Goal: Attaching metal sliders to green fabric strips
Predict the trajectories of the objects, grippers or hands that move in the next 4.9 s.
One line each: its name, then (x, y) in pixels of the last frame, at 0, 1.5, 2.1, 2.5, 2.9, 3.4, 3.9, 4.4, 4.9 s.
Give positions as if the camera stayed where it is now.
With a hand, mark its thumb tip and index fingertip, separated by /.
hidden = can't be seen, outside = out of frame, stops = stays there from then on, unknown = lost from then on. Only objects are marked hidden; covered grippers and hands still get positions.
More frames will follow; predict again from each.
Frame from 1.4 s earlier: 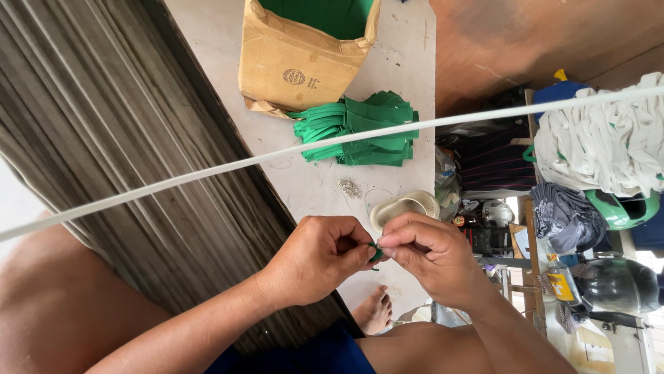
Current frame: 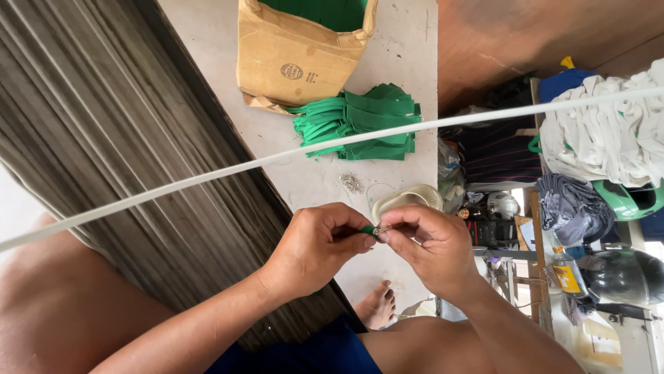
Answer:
green fabric zipper strip: (368, 230) (263, 181) (269, 179) (270, 172) (269, 144) (263, 142) (270, 150) (270, 167) (282, 183)
metal zipper slider: (378, 231) hidden hidden hidden (179, 68) (83, 42) (67, 39) (143, 58) (202, 82)
left hand: (365, 240)/(365, 233) (171, 64)/(149, 83) (178, 61)/(160, 73) (197, 75)/(190, 78) (180, 76)/(171, 69) (84, 52)/(76, 50) (69, 48)/(61, 56) (152, 69)/(134, 59) (204, 94)/(199, 85)
right hand: (382, 231)/(384, 222) (312, 252)/(294, 249) (309, 260)/(296, 249) (310, 242)/(322, 230) (296, 213)/(299, 203) (352, 200)/(372, 148) (357, 214)/(357, 190) (349, 220)/(347, 203) (347, 230)/(346, 212)

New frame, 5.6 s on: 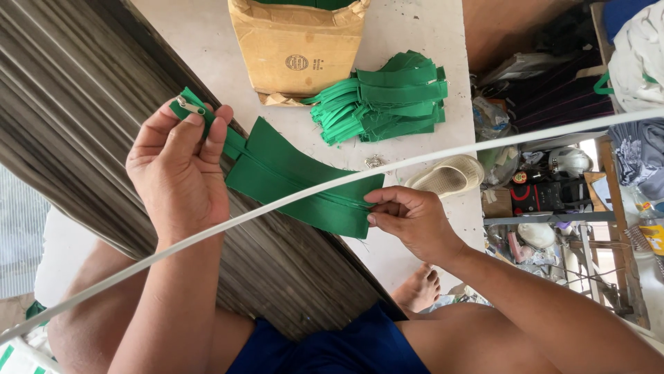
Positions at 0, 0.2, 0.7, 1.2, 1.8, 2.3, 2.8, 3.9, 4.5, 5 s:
green fabric zipper strip: (290, 182) (290, 181) (297, 190) (359, 191) (372, 202) (370, 203) (374, 200) (373, 195) (374, 192) (376, 197)
metal zipper slider: (190, 105) (187, 105) (210, 107) (360, 180) (376, 193) (378, 199) (382, 203) (379, 194) stops
left hand: (195, 114)/(189, 109) (194, 114)/(187, 108) (217, 118)/(208, 107) (358, 190)/(358, 180) (372, 200)/(376, 200) (368, 204)/(374, 202) (368, 209)/(371, 203) (372, 198)/(371, 194) (372, 201)/(369, 195) (375, 205)/(366, 200)
right hand: (370, 220)/(366, 200) (371, 220)/(367, 200) (365, 226)/(361, 210) (379, 201)/(376, 180) (376, 199)/(376, 195) (379, 205)/(375, 199) (385, 212)/(383, 202) (390, 200)/(390, 187) (376, 209)/(381, 183) (391, 195)/(390, 185)

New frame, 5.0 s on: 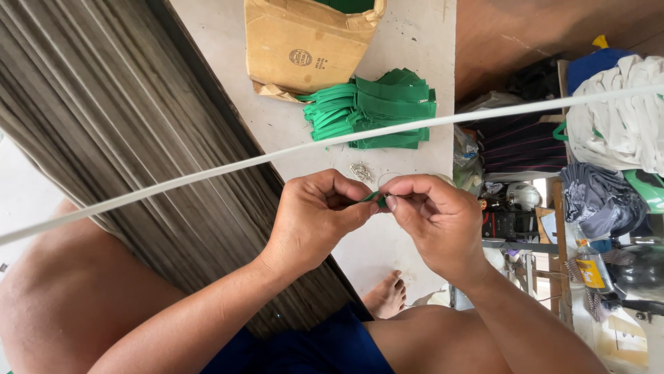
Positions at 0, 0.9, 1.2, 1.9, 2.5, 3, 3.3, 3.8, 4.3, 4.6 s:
green fabric zipper strip: (376, 198) (377, 194) (375, 193) (380, 210) (379, 218) (381, 218) (380, 219) (354, 218) (379, 205) (382, 206)
metal zipper slider: (381, 199) (382, 195) (384, 196) (390, 208) (387, 218) (389, 219) (390, 219) (389, 218) (390, 205) (392, 196)
left hand: (373, 207)/(365, 200) (373, 200)/(363, 197) (377, 203)/(366, 198) (373, 213)/(370, 212) (368, 221)/(367, 223) (374, 221)/(369, 226) (375, 219)/(371, 224) (374, 213)/(380, 216) (377, 201)/(380, 203) (386, 198)/(385, 195)
right hand: (391, 198)/(392, 188) (375, 206)/(386, 178) (388, 202)/(389, 190) (391, 205)/(387, 202) (388, 218)/(387, 213) (391, 217)/(388, 214) (391, 217)/(390, 213) (395, 218)/(390, 214) (394, 196)/(390, 195) (394, 199)/(396, 202)

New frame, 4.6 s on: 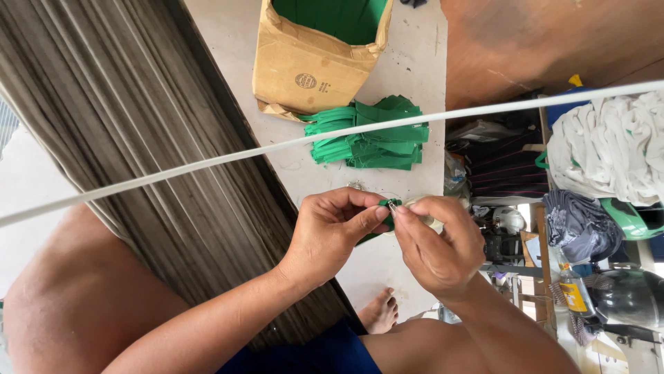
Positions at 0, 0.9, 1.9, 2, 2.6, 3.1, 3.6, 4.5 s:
green fabric zipper strip: (383, 216) (355, 236) (338, 235) (335, 205) (273, 195) (272, 202) (341, 174) hidden
metal zipper slider: (393, 206) hidden (357, 220) (350, 228) (345, 260) (343, 282) hidden hidden
left hand: (386, 209)/(385, 207) (368, 195)/(367, 205) (362, 201)/(359, 168) (340, 168)/(326, 125) (212, 78)/(176, 103) (195, 66)/(168, 81) (251, 125)/(232, 97) (232, 109)/(204, 80)
right hand: (396, 209)/(398, 212) (378, 209)/(372, 206) (360, 221)/(362, 225) (352, 233)/(350, 229) (335, 287)/(340, 290) (351, 280)/(345, 279) (400, 211)/(399, 208) (427, 35)/(425, 24)

